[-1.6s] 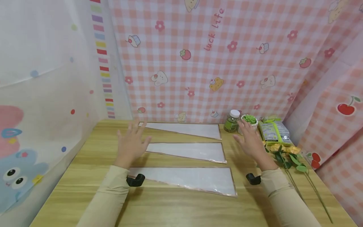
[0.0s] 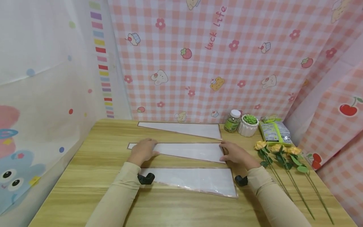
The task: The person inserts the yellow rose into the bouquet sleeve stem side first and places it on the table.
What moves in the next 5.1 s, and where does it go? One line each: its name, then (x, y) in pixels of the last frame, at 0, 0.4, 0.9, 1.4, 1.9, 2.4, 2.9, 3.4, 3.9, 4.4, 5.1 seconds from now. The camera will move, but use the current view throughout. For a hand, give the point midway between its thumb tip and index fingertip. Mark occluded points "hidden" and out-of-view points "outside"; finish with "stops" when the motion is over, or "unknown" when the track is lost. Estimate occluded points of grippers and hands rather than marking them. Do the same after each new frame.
clear tapered bouquet sleeve: (184, 151) (184, 151) (183, 149) (183, 149) (184, 149) (183, 151) (182, 151) (174, 149) (179, 150) stops
left hand: (159, 145) (158, 146) (158, 146) (158, 146) (158, 145) (158, 146) (167, 143) (210, 151) (219, 156) stops
right hand: (216, 149) (217, 150) (219, 144) (219, 142) (219, 144) (217, 150) stops

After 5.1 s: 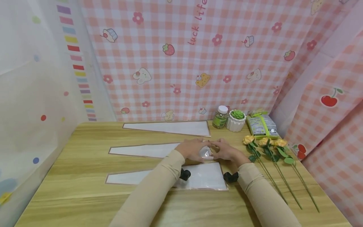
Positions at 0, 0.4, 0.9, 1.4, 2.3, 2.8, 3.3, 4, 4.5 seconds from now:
clear tapered bouquet sleeve: (167, 151) (165, 151) (164, 151) (163, 150) (161, 150) stops
yellow rose with stem: (260, 162) (260, 162) (260, 162) (260, 162) (260, 162) (260, 160) (261, 155) (268, 140) (272, 133)
left hand: (207, 152) (206, 149) (204, 149) (203, 148) (202, 148) stops
right hand: (208, 148) (208, 148) (208, 145) (227, 139) (256, 155) (256, 159) (257, 154) (260, 137) (267, 126)

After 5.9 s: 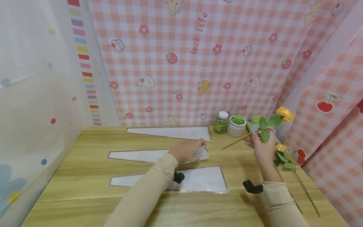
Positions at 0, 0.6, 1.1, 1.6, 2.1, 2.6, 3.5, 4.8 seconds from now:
clear tapered bouquet sleeve: (161, 155) (162, 155) (162, 156) (163, 156) (165, 156) (167, 156) (167, 153) (169, 150)
yellow rose with stem: (257, 132) (242, 134) (229, 140) (224, 143) (223, 145) (223, 146) (222, 145) (213, 146)
left hand: (201, 152) (203, 150) (203, 149) (205, 148) (207, 148) (209, 149) (206, 150) (203, 149)
right hand: (252, 128) (240, 129) (229, 135) (224, 139) (224, 142) (224, 142) (223, 141) (213, 144)

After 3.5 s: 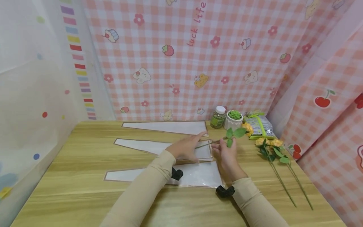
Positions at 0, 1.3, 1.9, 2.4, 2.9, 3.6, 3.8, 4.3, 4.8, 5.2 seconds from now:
clear tapered bouquet sleeve: (163, 148) (165, 145) (160, 147) (158, 147) (154, 145) (154, 146) (156, 145) (159, 143) (163, 139) (162, 141)
yellow rose with stem: (219, 140) (210, 141) (210, 140) (212, 141) (208, 139) (207, 140) (207, 140) (207, 139) stops
left hand: (202, 145) (200, 144) (197, 138) (195, 135) (192, 133) (190, 134) (191, 135) (195, 138) (196, 143) (195, 146)
right hand: (220, 136) (210, 139) (208, 138) (209, 140) (219, 137) (229, 131) (230, 130) (232, 130) stops

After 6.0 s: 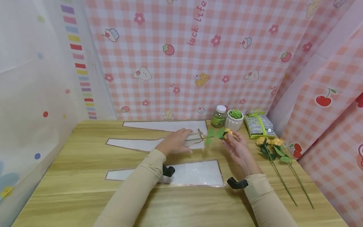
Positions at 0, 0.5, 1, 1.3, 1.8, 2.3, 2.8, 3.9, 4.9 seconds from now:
clear tapered bouquet sleeve: (155, 145) (155, 146) (157, 150) (156, 153) (153, 154) (153, 154) (152, 154) (153, 155) (155, 151)
yellow rose with stem: (202, 138) (197, 140) (195, 142) (195, 144) (192, 144) (190, 146) (190, 146) (181, 149) (169, 150)
left hand: (191, 140) (193, 140) (198, 143) (201, 146) (198, 145) (198, 144) (198, 145) (199, 148) (198, 150)
right hand: (226, 132) (221, 133) (220, 134) (220, 134) (216, 137) (211, 139) (210, 140) (206, 143) (198, 146)

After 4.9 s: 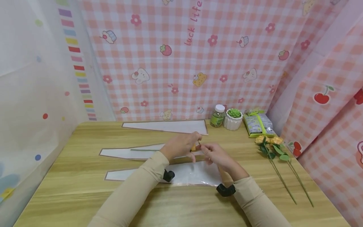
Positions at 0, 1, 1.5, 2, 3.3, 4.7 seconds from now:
clear tapered bouquet sleeve: (154, 151) (153, 147) (166, 143) (171, 142) (167, 143) (167, 144)
yellow rose with stem: (168, 149) (173, 145) (174, 141) (175, 140) (169, 142) (169, 142)
clear tapered bouquet sleeve: (176, 175) (176, 175) (176, 175) (176, 175) (176, 175) (169, 171)
left hand: (197, 149) (187, 140) (166, 140) (164, 141) (147, 141) (154, 169)
right hand: (196, 146) (201, 143) (207, 138) (208, 131) (205, 139) (213, 167)

